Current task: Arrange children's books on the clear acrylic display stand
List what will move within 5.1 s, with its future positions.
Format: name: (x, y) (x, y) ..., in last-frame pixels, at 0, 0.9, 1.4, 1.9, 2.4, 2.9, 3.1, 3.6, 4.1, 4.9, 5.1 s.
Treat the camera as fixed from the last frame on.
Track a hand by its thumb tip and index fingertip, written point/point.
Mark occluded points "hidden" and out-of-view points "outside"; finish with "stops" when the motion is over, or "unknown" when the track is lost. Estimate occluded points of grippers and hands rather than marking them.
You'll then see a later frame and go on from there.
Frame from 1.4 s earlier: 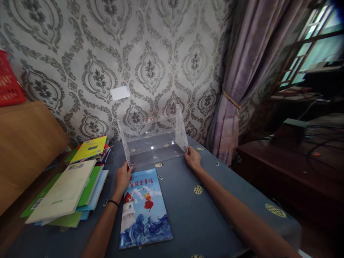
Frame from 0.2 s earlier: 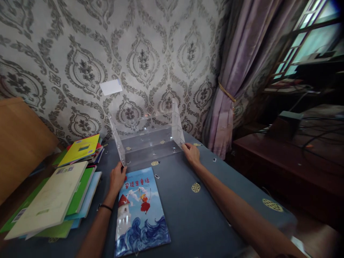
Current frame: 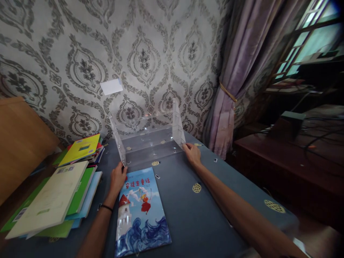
left hand: (125, 167)/(126, 165) (125, 168)/(126, 166) (124, 168)/(126, 166) (125, 167)/(125, 167) (125, 167)/(125, 167) (124, 167)/(126, 167) (124, 168)/(126, 167) (121, 180)/(123, 174) (120, 182)/(123, 176) (120, 183)/(125, 178) (124, 188)/(125, 181)
right hand: (184, 144)/(182, 146) (184, 146)/(181, 146) (183, 147)/(181, 148) (183, 148)/(181, 148) (182, 148)/(181, 148) (182, 148)/(180, 147) (182, 149)/(180, 148) (161, 161)/(157, 159) (134, 192)/(133, 177) (168, 234)/(155, 214) (169, 242)/(156, 218)

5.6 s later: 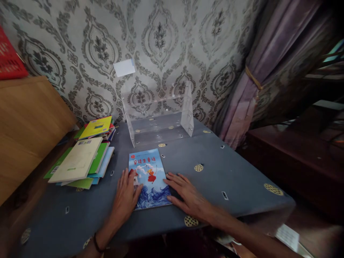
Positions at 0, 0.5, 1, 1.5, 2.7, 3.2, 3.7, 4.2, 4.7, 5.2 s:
blue illustrated fairy tale book: (148, 177) (149, 179) (151, 171) (150, 173) (154, 175) (142, 182) (144, 181) (144, 182) (144, 180) (152, 169)
left hand: (140, 185)/(137, 172) (129, 171)/(124, 166) (135, 162)/(136, 159) (135, 164)/(134, 161) (147, 167)/(143, 157) (126, 159)/(136, 159) unknown
right hand: (168, 198)/(161, 181) (165, 190)/(161, 175) (164, 170)/(158, 156) (159, 162)/(154, 159) (162, 153)/(149, 155) (136, 174)/(130, 161) (133, 157)/(128, 151) (127, 182)/(120, 172) (138, 202)/(130, 192) (154, 152)/(136, 153)

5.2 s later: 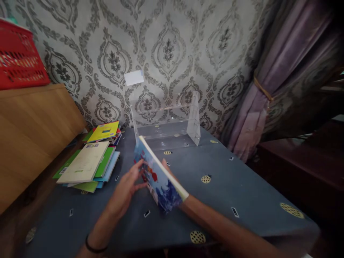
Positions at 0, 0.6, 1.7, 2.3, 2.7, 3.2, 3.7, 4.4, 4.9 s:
blue illustrated fairy tale book: (156, 176) (162, 181) (164, 186) (164, 182) (161, 175) (162, 173) (162, 173) (160, 176) (160, 177)
left hand: (137, 167)/(145, 160) (152, 181)/(149, 169) (148, 166)/(148, 163) (153, 171)/(149, 165) (151, 166)/(145, 159) (153, 169)/(147, 162) (153, 170)/(147, 162) (150, 170)/(148, 161) (149, 171)/(147, 162)
right hand: (160, 159)/(142, 159) (165, 159)/(157, 159) (167, 151)/(168, 158) (170, 148)/(165, 151) (164, 158)/(163, 154) (168, 153)/(164, 152) (169, 152)/(163, 152) (164, 155)/(161, 154) (165, 154)/(161, 154)

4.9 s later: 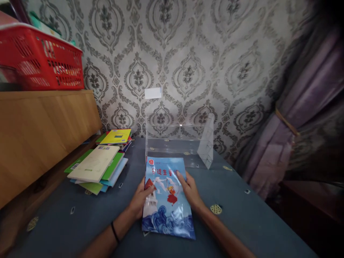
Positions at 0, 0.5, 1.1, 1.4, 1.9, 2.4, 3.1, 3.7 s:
blue illustrated fairy tale book: (167, 194) (165, 201) (164, 201) (164, 201) (164, 201) (164, 201) (166, 199) (162, 199)
left hand: (157, 185)/(154, 175) (149, 187)/(148, 176) (152, 192)/(153, 182) (152, 192)/(153, 182) (152, 199)/(152, 185) (153, 199)/(155, 189) (163, 201)/(164, 189) (166, 188)/(166, 192)
right hand: (176, 171)/(171, 170) (177, 175)/(174, 165) (166, 187)/(164, 176) (171, 206)/(168, 191) (175, 231)/(165, 217) (193, 239)/(182, 229) (180, 211)/(176, 193) (172, 206)/(169, 184)

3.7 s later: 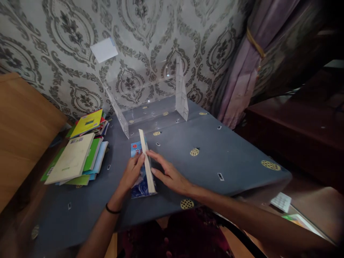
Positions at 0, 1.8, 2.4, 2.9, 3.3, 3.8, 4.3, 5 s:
blue illustrated fairy tale book: (144, 166) (149, 164) (148, 160) (151, 145) (151, 143) (154, 134) outside (159, 22)
left hand: (146, 155)/(149, 157) (130, 144)/(129, 144) (131, 144)/(131, 136) (133, 138)/(134, 132) (140, 153)/(143, 148) (138, 143)/(141, 144) (135, 26)/(131, 31) (149, 46)/(146, 49)
right hand: (151, 169)/(145, 152) (151, 132)/(154, 137) (154, 140)/(153, 142) (168, 134)/(160, 137) (169, 137)/(163, 139) (174, 123)/(167, 129) (169, 0)/outside (174, 29)/(173, 22)

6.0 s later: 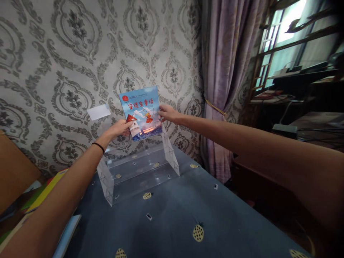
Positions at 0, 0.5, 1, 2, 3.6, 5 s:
left hand: (137, 122)/(134, 127) (136, 122)/(134, 126) (136, 121)/(135, 126) (135, 119)/(134, 126) outside/(179, 241) outside
right hand: (154, 113)/(155, 113) (154, 112)/(156, 115) (155, 111)/(156, 114) (155, 111)/(156, 115) (127, 233)/(122, 232) outside

